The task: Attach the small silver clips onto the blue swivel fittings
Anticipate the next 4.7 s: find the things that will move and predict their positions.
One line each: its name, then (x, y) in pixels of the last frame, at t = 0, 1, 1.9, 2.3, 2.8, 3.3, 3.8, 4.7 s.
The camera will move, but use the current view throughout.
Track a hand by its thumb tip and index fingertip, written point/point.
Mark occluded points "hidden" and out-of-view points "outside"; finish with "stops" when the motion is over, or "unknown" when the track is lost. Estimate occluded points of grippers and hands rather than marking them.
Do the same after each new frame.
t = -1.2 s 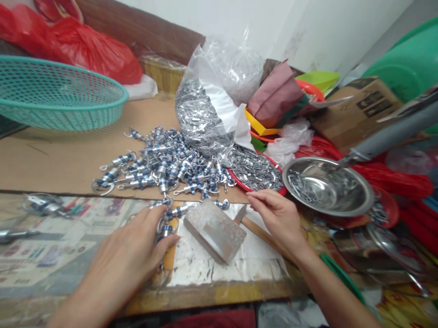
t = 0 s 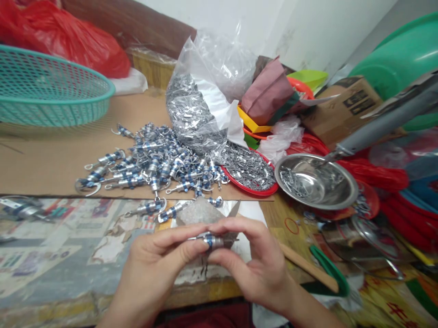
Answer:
blue and silver swivel fitting: (209, 241) (206, 252) (204, 248) (203, 250) (206, 255) stops
small hammer with wooden handle: (293, 256) (293, 256) (293, 256) (293, 256) (293, 256) (293, 256) (293, 256) (267, 252)
left hand: (204, 240)/(206, 230) (203, 240)/(190, 212) (203, 245)/(202, 223) (200, 248)/(205, 229) (201, 249)/(212, 238) (203, 243)/(187, 221) (202, 242)/(187, 218) (203, 244)/(184, 217)
right hand: (215, 251)/(219, 229) (250, 191)/(239, 190) (208, 238)/(213, 246) (209, 246)/(213, 250) (204, 237)/(197, 235) (208, 241)/(206, 246) (222, 220)/(213, 222) (257, 260)/(232, 231)

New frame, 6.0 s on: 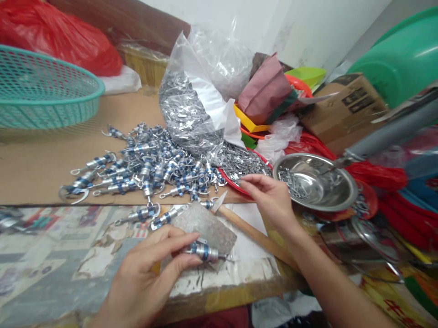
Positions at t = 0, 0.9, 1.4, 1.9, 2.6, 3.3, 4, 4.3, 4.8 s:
blue and silver swivel fitting: (202, 251) (207, 262) (198, 262) (204, 272) (198, 265) (200, 264) (200, 266) (201, 263) (207, 256)
small hammer with wooden handle: (254, 234) (254, 234) (254, 234) (254, 234) (254, 234) (245, 229) (262, 262) (262, 232) (264, 241)
left hand: (195, 251)/(205, 238) (199, 263)/(208, 267) (203, 268)/(190, 224) (206, 268)/(203, 258) (195, 257)/(177, 244) (196, 255)/(179, 235) (199, 259)/(175, 231) (195, 259)/(191, 244) (196, 254)/(203, 255)
right hand: (243, 184)/(237, 181) (222, 282)/(207, 278) (205, 281)/(199, 271) (259, 182)/(249, 177) (206, 252)/(197, 258) (241, 232)/(236, 216) (278, 279)/(247, 255) (252, 236)/(245, 213) (246, 174)/(247, 169)

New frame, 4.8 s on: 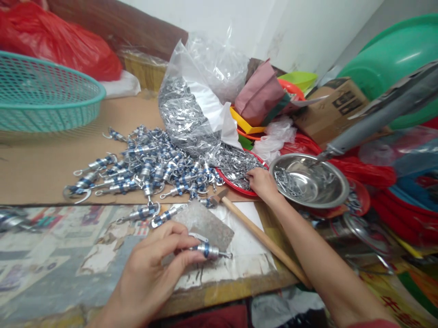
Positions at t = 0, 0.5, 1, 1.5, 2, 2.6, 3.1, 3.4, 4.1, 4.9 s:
blue and silver swivel fitting: (205, 250) (204, 248) (203, 248) (201, 253) (200, 252) (197, 259) (196, 253) stops
left hand: (195, 248)/(201, 249) (193, 247)/(203, 247) (195, 249)/(201, 235) (196, 250)/(207, 256) (194, 248)/(201, 255) (199, 262)/(189, 222) (197, 251)/(184, 220) stops
right hand: (243, 174)/(243, 170) (238, 178)/(240, 179) (234, 190)/(232, 172) (215, 246)/(204, 222) (218, 276)/(199, 272) (244, 182)/(238, 181) (252, 170)/(251, 170) (263, 176)/(262, 178) (291, 172)/(286, 168) (230, 196)/(227, 196)

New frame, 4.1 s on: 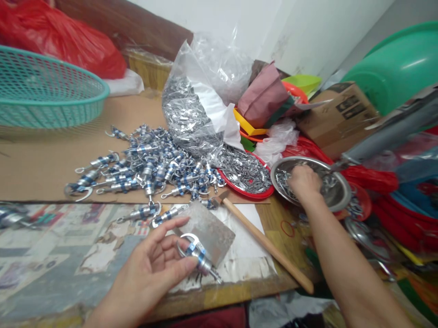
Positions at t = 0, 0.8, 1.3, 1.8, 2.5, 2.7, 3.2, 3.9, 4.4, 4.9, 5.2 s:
blue and silver swivel fitting: (198, 255) (200, 257) (198, 258) (201, 258) (199, 258) (199, 257) (196, 264) (8, 235) stops
blue and silver swivel fitting: (144, 212) (144, 212) (144, 212) (144, 212) (144, 212) (144, 212) (144, 212) (153, 206) (196, 246) (189, 248) (190, 252)
small hammer with wooden handle: (261, 238) (261, 238) (261, 238) (252, 227) (263, 261) (267, 261) (263, 269) (263, 238) stops
left hand: (200, 252)/(188, 220) (200, 251)/(189, 220) (199, 252)/(189, 219) (200, 253)/(189, 219) (199, 251)/(186, 216) (199, 251)/(185, 215) (195, 254)/(185, 216) (152, 209)/(160, 201) (200, 250)/(200, 234) (204, 257)/(212, 237) (207, 261)/(214, 246)
right hand: (293, 174)/(289, 171) (233, 197)/(229, 197) (194, 244)/(196, 248) (242, 222)/(241, 207) (273, 276)/(254, 248) (277, 281)/(258, 256) (263, 270)/(244, 248) (243, 183)/(245, 179) (250, 176)/(248, 173) (207, 250)/(198, 231) (210, 254)/(208, 235)

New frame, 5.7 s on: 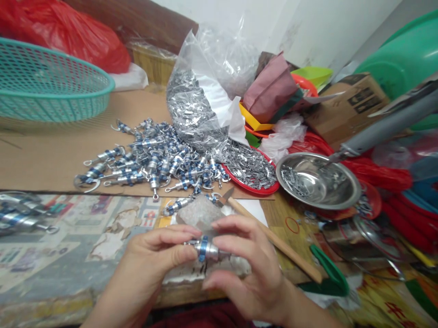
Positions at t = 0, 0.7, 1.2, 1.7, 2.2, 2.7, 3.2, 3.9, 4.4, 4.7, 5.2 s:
blue and silver swivel fitting: (203, 249) (203, 260) (206, 265) (204, 252) (203, 253) (204, 250) (204, 253) (200, 247) (204, 251) stops
small hammer with wooden handle: (268, 232) (268, 232) (268, 232) (268, 232) (268, 232) (268, 232) (268, 232) (268, 232) (251, 219) (268, 229) (267, 255)
left hand: (199, 247)/(195, 241) (202, 260)/(200, 266) (214, 246)/(202, 220) (203, 244)/(196, 222) (202, 242)/(187, 213) stops
right hand: (213, 269)/(210, 247) (224, 284)/(210, 282) (227, 278)/(210, 280) (228, 234)/(219, 230) (260, 177)/(252, 175) (211, 237)/(197, 242) (199, 236)/(199, 240) (215, 259)/(203, 265) (247, 222)/(239, 209) (253, 232)/(252, 218) (268, 264)/(241, 241)

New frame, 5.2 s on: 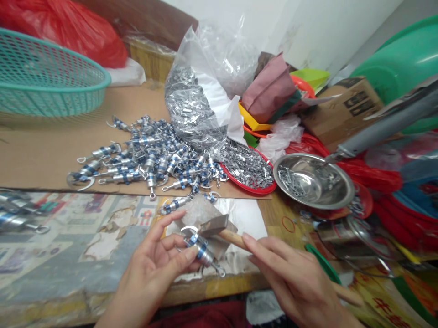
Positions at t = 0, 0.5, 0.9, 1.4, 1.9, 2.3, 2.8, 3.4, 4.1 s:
blue and silver swivel fitting: (203, 251) (204, 251) (202, 248) (205, 242) (209, 240) (207, 240) (207, 243) (201, 245) (206, 249)
small hammer with wooden handle: (267, 254) (265, 260) (250, 212) (255, 218) stops
left hand: (201, 242)/(184, 211) (198, 243)/(185, 211) (190, 251)/(193, 248) (193, 245)/(203, 248) (199, 243)/(203, 227) (204, 245)/(211, 227) (202, 247)/(218, 243) (201, 247)/(215, 239) (197, 246)/(204, 249)
right hand: (267, 263)/(241, 240) (264, 265)/(241, 244) (242, 197)/(235, 194) (253, 170)/(250, 171) (256, 171)/(247, 168) (215, 238)/(220, 218) (206, 249)/(202, 243) (209, 247)/(200, 251) (218, 258)/(205, 258)

